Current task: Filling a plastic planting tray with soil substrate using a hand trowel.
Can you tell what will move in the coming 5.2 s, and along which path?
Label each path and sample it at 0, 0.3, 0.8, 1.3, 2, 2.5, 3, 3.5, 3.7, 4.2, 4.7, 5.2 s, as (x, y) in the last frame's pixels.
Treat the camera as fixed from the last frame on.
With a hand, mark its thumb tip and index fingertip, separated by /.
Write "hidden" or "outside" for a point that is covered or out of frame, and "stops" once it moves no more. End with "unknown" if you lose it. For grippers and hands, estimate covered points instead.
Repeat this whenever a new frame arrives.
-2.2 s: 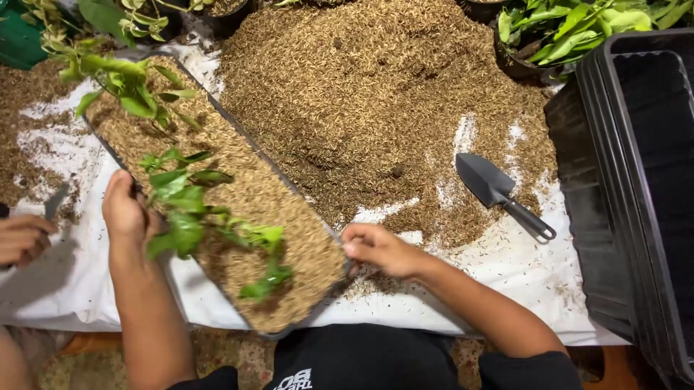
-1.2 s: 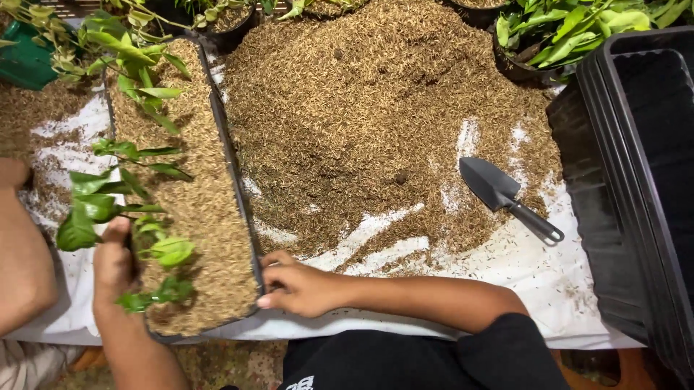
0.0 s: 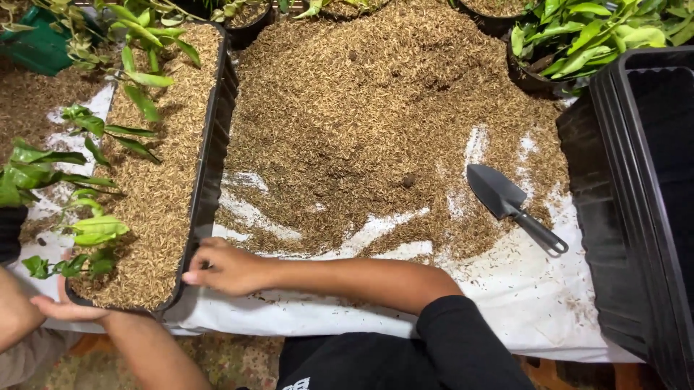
dark gray hand trowel: (511, 207) (511, 207) (510, 211) (337, 258) (361, 270) (359, 234) (305, 220) (280, 204) (270, 231) (322, 168) (241, 175) (252, 181)
left hand: (37, 298)/(48, 257) (132, 346)/(113, 354) (216, 155)/(210, 156) (214, 157)/(209, 160) (200, 154)/(199, 153) (183, 157)/(185, 154) (185, 169)/(185, 164) (153, 195)/(150, 190) (173, 191)/(169, 187) (192, 180)/(188, 179) (174, 174)/(170, 172) (171, 173)/(169, 171)
right hand: (192, 277)/(202, 279) (383, 220)/(386, 217) (515, 233)/(526, 221) (355, 281)/(363, 278) (387, 279)/(389, 279) (380, 252)/(372, 250) (323, 244)/(326, 251) (298, 230)/(297, 233) (291, 249)/(291, 251) (340, 180)/(337, 184) (258, 199)/(260, 202) (266, 203)/(265, 200)

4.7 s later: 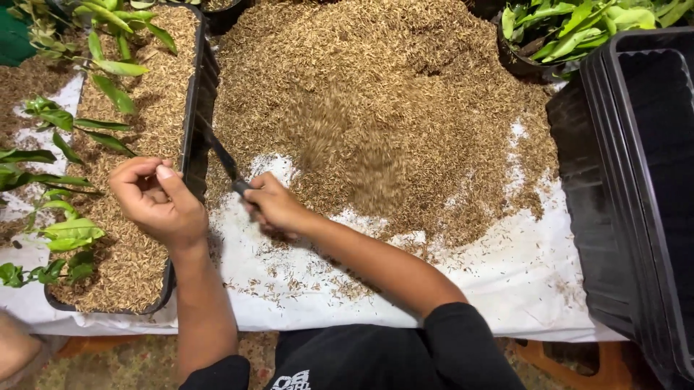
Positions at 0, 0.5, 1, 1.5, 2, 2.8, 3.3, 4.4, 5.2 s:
dark gray hand trowel: (230, 168) (242, 174) (294, 133) (335, 102) (226, 132) (363, 86) (329, 264) (303, 181) (360, 234)
right hand: (249, 192)/(251, 195) (257, 196)/(256, 193) (313, 151)/(312, 155) (334, 142)/(337, 132) (230, 151)/(234, 153) (365, 118)/(368, 112) (357, 263)/(361, 264) (324, 193)/(323, 199) (384, 242)/(391, 246)

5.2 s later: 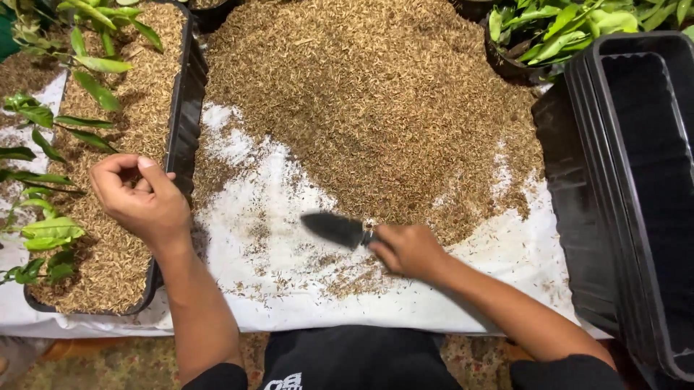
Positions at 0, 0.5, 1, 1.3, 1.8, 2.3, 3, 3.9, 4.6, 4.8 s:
dark gray hand trowel: (349, 232) (408, 89) (361, 327) (374, 275) (316, 309) (289, 253) (262, 212) (217, 106) (261, 90) (292, 87)
right hand: (373, 240)/(380, 244) (436, 108)/(442, 112) (391, 316)/(396, 314) (404, 282)/(406, 285) (344, 297)/(352, 298) (322, 261)/(322, 263) (289, 221)/(287, 224) (208, 123)/(206, 127) (255, 120)/(254, 123) (283, 116)/(284, 126)

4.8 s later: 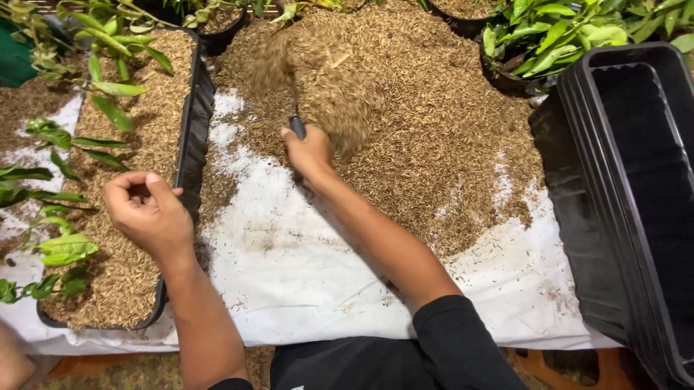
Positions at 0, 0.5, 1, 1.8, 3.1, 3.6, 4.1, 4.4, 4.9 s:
dark gray hand trowel: (294, 106) (407, 94) (235, 79) (245, 85) (418, 97) (257, 32) (265, 56) (246, 71) (239, 95)
left hand: (147, 176)/(144, 179) (148, 177)/(145, 179) (154, 173)/(154, 179) (155, 174)/(153, 176) (152, 171)/(148, 173) (162, 172)/(161, 173) (155, 174)/(152, 175) stops
right hand: (285, 134)/(286, 143) (384, 128)/(379, 137) (235, 93)/(228, 101) (231, 101)/(223, 110) (396, 128)/(385, 122) (252, 41)/(237, 49) (265, 65)/(251, 68) (244, 86)/(233, 96) (236, 108)/(230, 119)

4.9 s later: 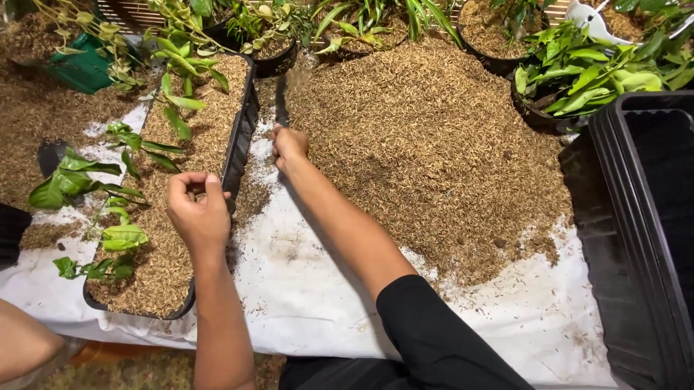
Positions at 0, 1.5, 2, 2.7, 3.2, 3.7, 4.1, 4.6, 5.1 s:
dark gray hand trowel: (282, 113) (286, 185) (316, 151) (278, 154) (273, 99) (299, 86) (308, 84) (305, 101) (304, 127)
right hand: (278, 124)/(272, 133) (300, 207)/(299, 195) (328, 172)/(327, 166) (279, 179)/(283, 166) (279, 114)/(283, 114) (295, 93)/(286, 99) (304, 89)/(292, 93) (305, 109)/(301, 112) (296, 145)/(310, 140)

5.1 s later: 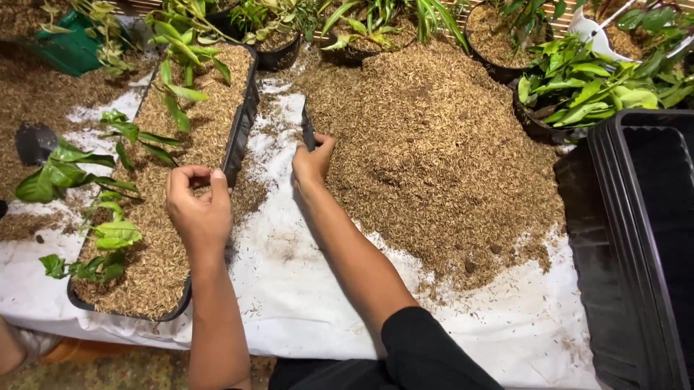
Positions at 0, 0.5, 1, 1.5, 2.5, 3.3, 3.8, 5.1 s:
dark gray hand trowel: (307, 126) (378, 128) (500, 162) (454, 333) (494, 149) (503, 135) (476, 308) (398, 231)
left hand: (213, 177)/(207, 174) (216, 172)/(209, 176) (213, 171)/(207, 175) (214, 172)/(210, 175) (215, 173)/(210, 175) (284, 151)/(282, 152) (285, 151)/(281, 152) (277, 150)/(275, 151)
right hand: (298, 144)/(312, 139) (371, 153)/(384, 146) (496, 199)/(497, 194) (493, 339)/(479, 331) (513, 174)/(513, 176) (514, 162)/(521, 152) (506, 317)/(504, 314) (427, 241)/(426, 236)

